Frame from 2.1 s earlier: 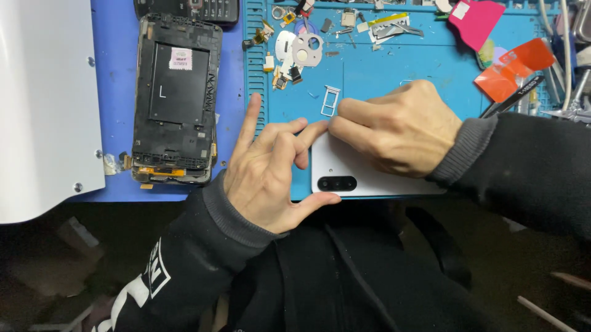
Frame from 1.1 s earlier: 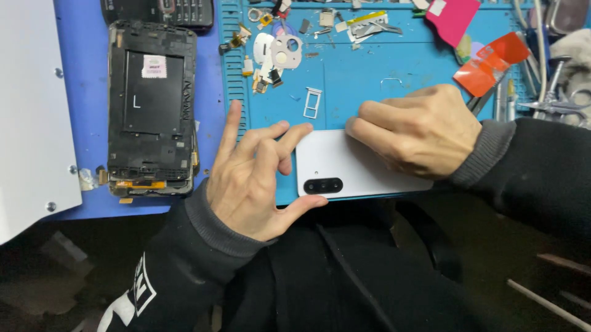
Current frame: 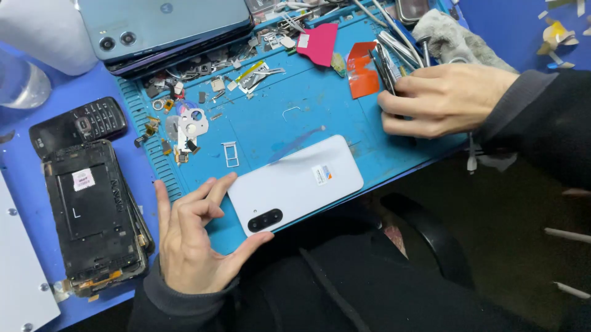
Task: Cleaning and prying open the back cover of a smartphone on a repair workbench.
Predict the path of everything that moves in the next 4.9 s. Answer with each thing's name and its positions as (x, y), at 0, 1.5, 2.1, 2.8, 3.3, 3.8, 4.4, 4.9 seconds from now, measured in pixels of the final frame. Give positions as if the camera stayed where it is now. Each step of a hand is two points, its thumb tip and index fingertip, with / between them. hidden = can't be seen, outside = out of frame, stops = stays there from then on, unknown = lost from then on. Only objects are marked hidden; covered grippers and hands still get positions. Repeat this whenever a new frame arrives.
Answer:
thin translucent blue plastic pry strip: (295, 145) (265, 153) (312, 136) (245, 157) (280, 146) (314, 136) (233, 167) (323, 131)
orange-red plastic film: (364, 70) (342, 64) stops
left hand: (267, 235)/(213, 218) (249, 232)/(184, 185) (249, 236)/(192, 182) (237, 237)/(182, 176) (240, 237)/(177, 192) (241, 239)/(186, 196) (241, 233)/(186, 199) (244, 235)/(192, 203)
right hand: (412, 111)/(389, 111) (297, 160)/(265, 147) (328, 137)/(315, 130) (265, 158)/(247, 157) (253, 173)/(232, 166) (331, 136)/(316, 133) (262, 170)/(242, 162) (342, 133)/(324, 126)

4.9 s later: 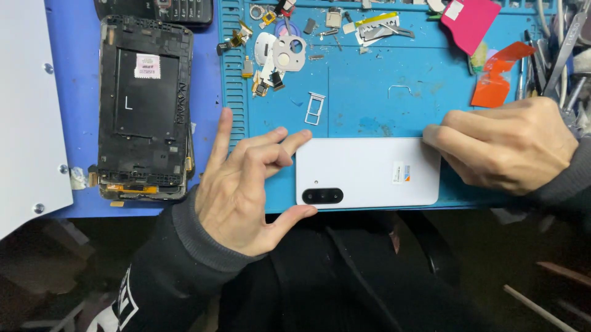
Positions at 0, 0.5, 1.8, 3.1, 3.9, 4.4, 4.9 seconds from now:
thin translucent blue plastic pry strip: (427, 135) hidden hidden hidden (358, 135) (394, 138) (428, 140)
left hand: (310, 210)/(279, 157) (312, 209)/(280, 155) (311, 211)/(284, 154) (307, 213)/(275, 138) (309, 215)/(285, 140) (311, 213)/(282, 141) (312, 215)/(281, 151)
right hand: (450, 147)/(434, 130) (348, 148)/(336, 133) (356, 148)/(346, 138) (335, 153)/(320, 141) (389, 154)/(371, 142) (355, 156)/(339, 141) (452, 153)/(432, 140)

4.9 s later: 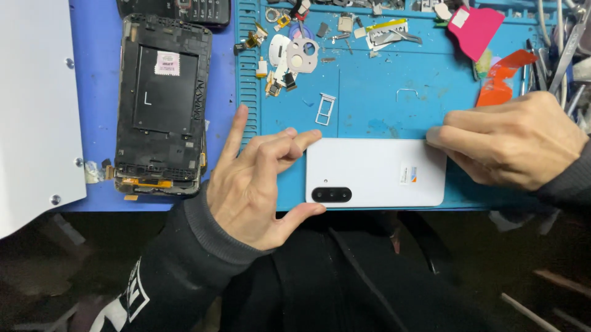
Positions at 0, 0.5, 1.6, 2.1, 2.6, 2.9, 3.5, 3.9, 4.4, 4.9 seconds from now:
thin translucent blue plastic pry strip: (430, 136) hidden hidden hidden (416, 129) (418, 130) (424, 133) (360, 131) hidden hidden
left hand: (319, 208)/(290, 143) (317, 207)/(303, 129) (319, 210)/(298, 148) (324, 203)/(298, 152) (329, 201)/(301, 152) (328, 199)/(299, 152) (324, 202)/(293, 155) (318, 206)/(294, 143) (309, 206)/(287, 136) (309, 211)/(285, 154)
right hand: (454, 149)/(435, 136) (381, 150)/(367, 138) (387, 152)/(377, 142) (418, 146)/(409, 129) (443, 144)/(433, 133) (368, 146)/(365, 131) (445, 147)/(434, 136) (385, 151)/(377, 138) (416, 145)/(398, 132) (419, 148)/(415, 143)

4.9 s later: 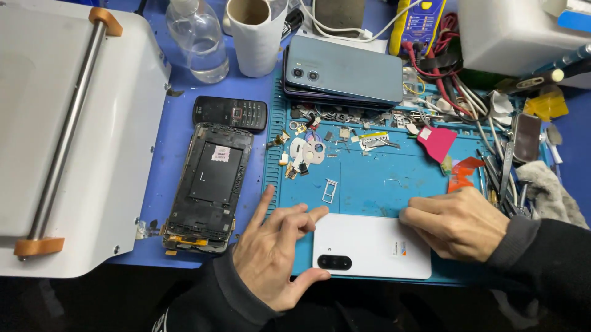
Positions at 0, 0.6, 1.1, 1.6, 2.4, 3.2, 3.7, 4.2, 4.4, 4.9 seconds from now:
thin translucent blue plastic pry strip: hidden hidden (410, 208) (390, 206) hidden hidden hidden (414, 208) (410, 208) (416, 210)
left hand: (325, 276)/(308, 224) (327, 273)/(315, 214) (333, 268)/(310, 219) (329, 266)/(315, 206) (327, 264)/(307, 213) (323, 268)/(315, 199) (320, 267)/(298, 213) (323, 265)/(299, 216) (324, 265)/(303, 215) (331, 265)/(309, 216)
right hand: (417, 226)/(412, 221) (369, 220)/(361, 214) (427, 223)/(414, 210) (405, 213)/(398, 208) (344, 213)/(331, 204) (385, 214)/(379, 210) (338, 214)/(320, 208) (426, 218)/(418, 208) (423, 215)/(414, 209) (368, 216)/(362, 206)

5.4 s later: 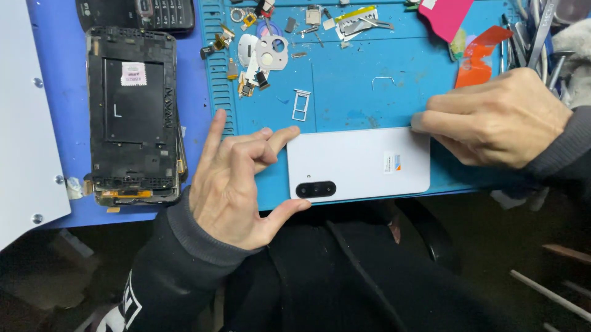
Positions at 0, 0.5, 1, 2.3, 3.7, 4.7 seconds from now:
left hand: (300, 206)/(263, 155) (299, 208)/(263, 160) (295, 208)/(261, 154) (290, 209)/(256, 161) (301, 202)/(268, 158) (301, 202)/(261, 166)
right hand: (442, 135)/(428, 126) (427, 132)/(420, 126) (324, 139)/(307, 130) (319, 144)/(307, 135) (347, 137)/(331, 121) (441, 126)/(422, 117)

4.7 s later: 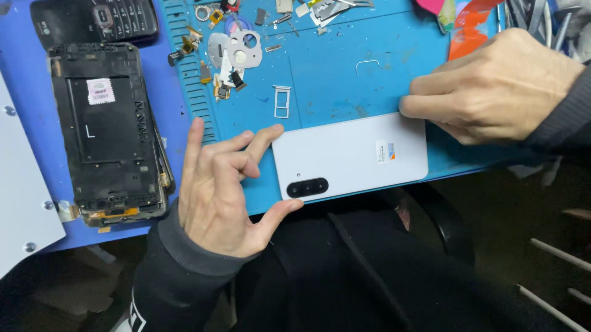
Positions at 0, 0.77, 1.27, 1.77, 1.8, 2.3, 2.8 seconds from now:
thin translucent blue plastic pry strip: (403, 107) hidden hidden (390, 111) (385, 111) (363, 99) (336, 84)
left hand: (294, 206)/(247, 174) (288, 211)/(253, 148) (292, 208)/(246, 175) (291, 213)/(257, 144) (290, 213)/(259, 141) (289, 208)/(255, 146) (293, 197)/(248, 146)
right hand: (437, 112)/(416, 103) (339, 139)/(326, 126) (389, 128)/(372, 115) (422, 112)/(398, 103) (419, 112)/(394, 103) (319, 133)/(331, 109) (501, 30)/(502, 19)

